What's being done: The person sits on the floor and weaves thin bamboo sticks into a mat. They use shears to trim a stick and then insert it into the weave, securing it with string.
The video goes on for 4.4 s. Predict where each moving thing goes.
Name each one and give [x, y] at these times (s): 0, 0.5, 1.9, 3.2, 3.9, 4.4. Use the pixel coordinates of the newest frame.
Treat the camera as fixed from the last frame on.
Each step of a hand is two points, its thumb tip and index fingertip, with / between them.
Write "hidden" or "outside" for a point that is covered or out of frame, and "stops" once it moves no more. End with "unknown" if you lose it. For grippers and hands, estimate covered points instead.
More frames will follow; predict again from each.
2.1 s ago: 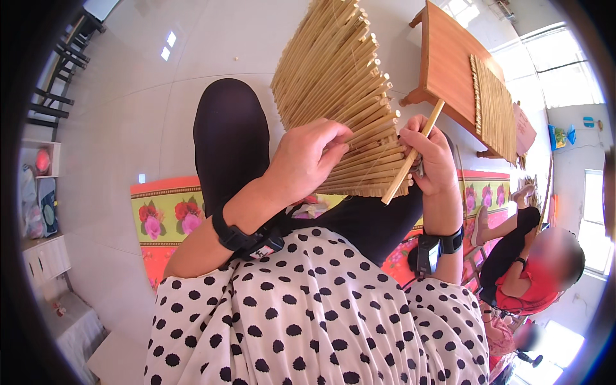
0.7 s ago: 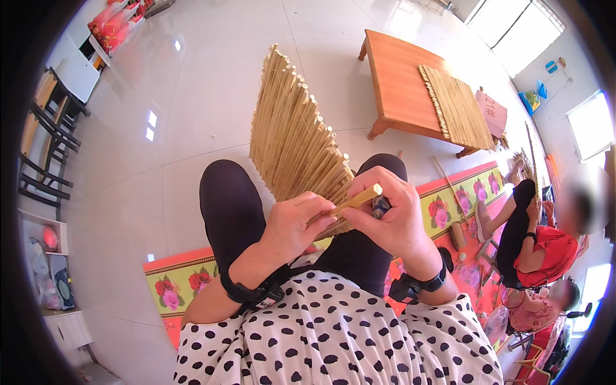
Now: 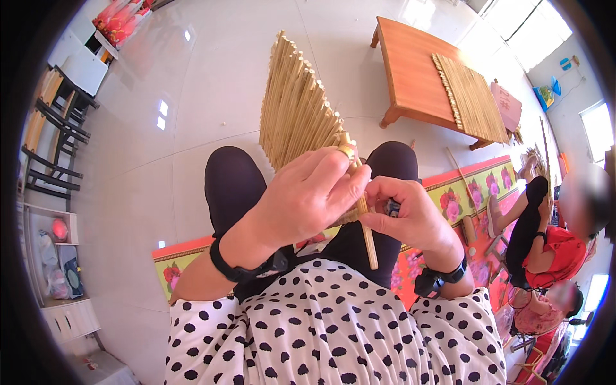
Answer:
woven bamboo stick mat: [298, 120] [298, 120] [315, 126] [312, 141] stops
single bamboo stick: [361, 202] [314, 117] [346, 132] [302, 129] [206, 169] [194, 246]
small gray string bundle: [392, 207] [400, 181] hidden [406, 206] [252, 136] hidden
left hand: [347, 179]/[364, 163] [340, 156]/[335, 143] [348, 161]/[345, 153] [337, 158]/[334, 149] [215, 174]/[207, 167] [203, 247]/[204, 251]
right hand: [364, 215]/[362, 202] [379, 173]/[380, 166] [353, 183]/[356, 168] [408, 178]/[403, 169] [294, 183]/[290, 133] [448, 121]/[434, 96]

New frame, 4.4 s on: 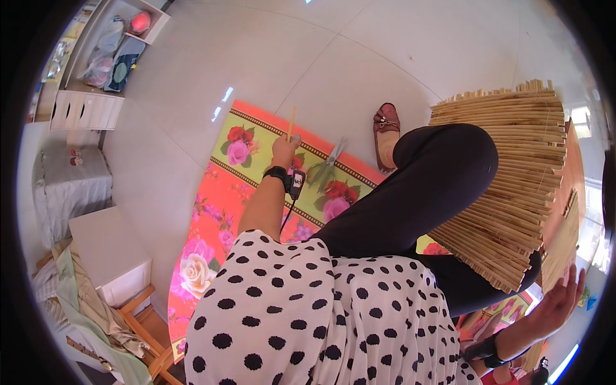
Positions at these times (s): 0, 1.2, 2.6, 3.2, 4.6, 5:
single bamboo stick: [291, 130] [486, 72] [546, 274] [546, 269] [549, 279] [549, 300]
left hand: [299, 138]/[296, 141] [490, 80]/[491, 71] [509, 240]/[512, 236] [510, 242]/[513, 240] [513, 247]/[514, 244] [538, 202]/[533, 204]
right hand: [568, 288]/[575, 268] [507, 262]/[535, 255] [530, 255]/[535, 253] [526, 252]/[533, 252] [534, 266]/[539, 264] [542, 284]/[546, 282]

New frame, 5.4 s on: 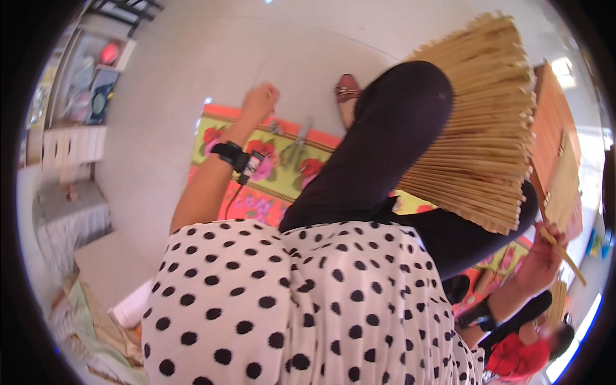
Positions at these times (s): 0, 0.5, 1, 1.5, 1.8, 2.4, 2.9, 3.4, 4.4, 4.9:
woven bamboo stick mat: [476, 130] [476, 130] [476, 130] [476, 130] [476, 130] [476, 130] [476, 130] [481, 126] [490, 133] [495, 135]
single bamboo stick: [561, 253] [579, 251] [558, 237] [549, 229] [538, 217] [532, 210] [540, 205] [535, 200] stops
green-handled shears: [297, 145] [297, 145] [302, 141] [306, 45] [458, 169] [446, 163] [497, 129] [455, 173] [463, 172] [462, 174]
left hand: [278, 93]/[276, 94] [297, 168]/[288, 160] [298, 157]/[290, 154] [322, 105]/[312, 73] [398, 176]/[413, 151] [399, 163]/[411, 147] [470, 150]/[472, 124] [400, 187]/[410, 158] [412, 172]/[425, 156] [414, 176]/[425, 159]
right hand: [556, 248]/[555, 241] [560, 241]/[566, 239] [538, 226]/[524, 233] [528, 222]/[520, 221] [517, 216]/[510, 215] [511, 213]/[502, 214] [513, 205]/[510, 205] [501, 207]/[512, 205] stops

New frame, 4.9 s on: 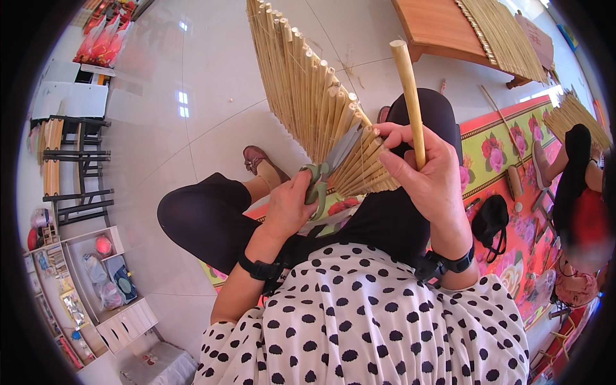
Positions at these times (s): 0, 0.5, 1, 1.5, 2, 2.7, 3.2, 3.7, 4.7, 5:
woven bamboo stick mat: [318, 104] [316, 104] [305, 109] [305, 109] [305, 109] [305, 109] [305, 109] [305, 109] [323, 116] [325, 115]
single bamboo stick: [412, 104] [412, 105] [453, 104] [507, 147] [516, 166] [462, 156] [465, 138] [442, 106] [292, 78] [300, 71]
green-handled shears: [324, 170] [324, 173] [263, 149] [300, 176] [302, 177] [120, 197] hidden hidden hidden hidden
left hand: [319, 195]/[310, 177] [318, 194]/[312, 179] [293, 165]/[281, 165] [307, 183]/[302, 189] [316, 188]/[305, 192] [107, 209]/[123, 179] [248, 236]/[247, 240] [226, 211]/[226, 211] [318, 101]/[310, 90] [327, 92]/[315, 83]
right hand: [384, 155]/[391, 148] [384, 156]/[391, 149] [407, 147]/[409, 138] [478, 159]/[450, 155] [492, 176]/[450, 180] [475, 156]/[457, 146] [480, 145]/[471, 130] [446, 159]/[413, 130] [394, 168]/[397, 143] [392, 163]/[395, 137]

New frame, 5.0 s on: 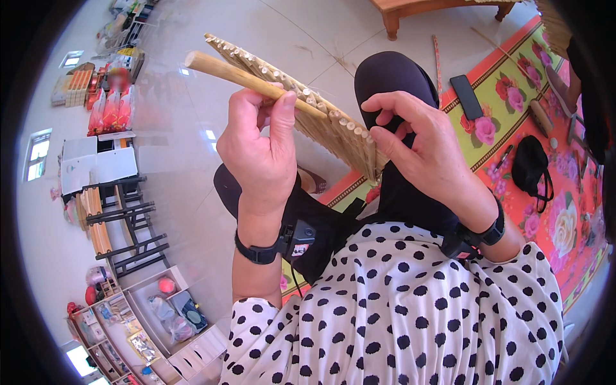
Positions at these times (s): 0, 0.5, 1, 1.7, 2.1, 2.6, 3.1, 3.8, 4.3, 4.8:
woven bamboo stick mat: [313, 111] [314, 116] [300, 110] [302, 113] [300, 113] [302, 114] [297, 108] [296, 108] [297, 107] [306, 112]
single bamboo stick: [258, 86] [264, 86] [269, 83] [279, 96] [276, 94] [278, 94] [280, 85] [287, 81] [307, 80] [302, 76]
left hand: [285, 93]/[276, 89] [296, 98]/[283, 92] [314, 112]/[310, 103] [311, 113]/[297, 115] [314, 111]/[300, 114] [315, 112]/[300, 115] [322, 113]/[306, 115] [325, 112]/[310, 113] [332, 113]/[319, 119] [326, 110]/[307, 110]
right hand: [379, 132]/[371, 106] [369, 145]/[363, 110] [353, 139]/[344, 103] [346, 132]/[343, 112] [345, 134]/[342, 114] [345, 135]/[342, 114] [345, 135]/[341, 114] [346, 132]/[343, 112] [348, 132]/[344, 112] [351, 128]/[349, 106]

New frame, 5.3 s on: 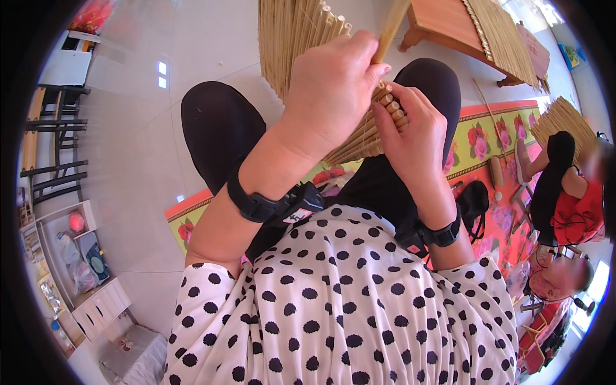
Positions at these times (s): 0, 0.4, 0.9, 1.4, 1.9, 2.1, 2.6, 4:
woven bamboo stick mat: [322, 72] [318, 67] [327, 77] [333, 77] [337, 84] [338, 87] [328, 78] [318, 72]
single bamboo stick: [387, 38] [416, 44] [429, 42] [445, 52] [454, 61] [455, 64] [449, 56] [433, 38]
left hand: [387, 66]/[369, 59] [387, 80]/[380, 56] [374, 76]/[383, 58] [386, 67]/[390, 60] [386, 84]/[387, 75] [392, 83]/[393, 77] [385, 60]/[389, 39] [415, 67]/[401, 55]
right hand: [379, 104]/[386, 86] [386, 105]/[392, 86] [388, 77]/[399, 71] [401, 79]/[408, 73] [403, 86]/[409, 79] [402, 87]/[408, 80] [398, 82]/[402, 76] [385, 96]/[396, 91]

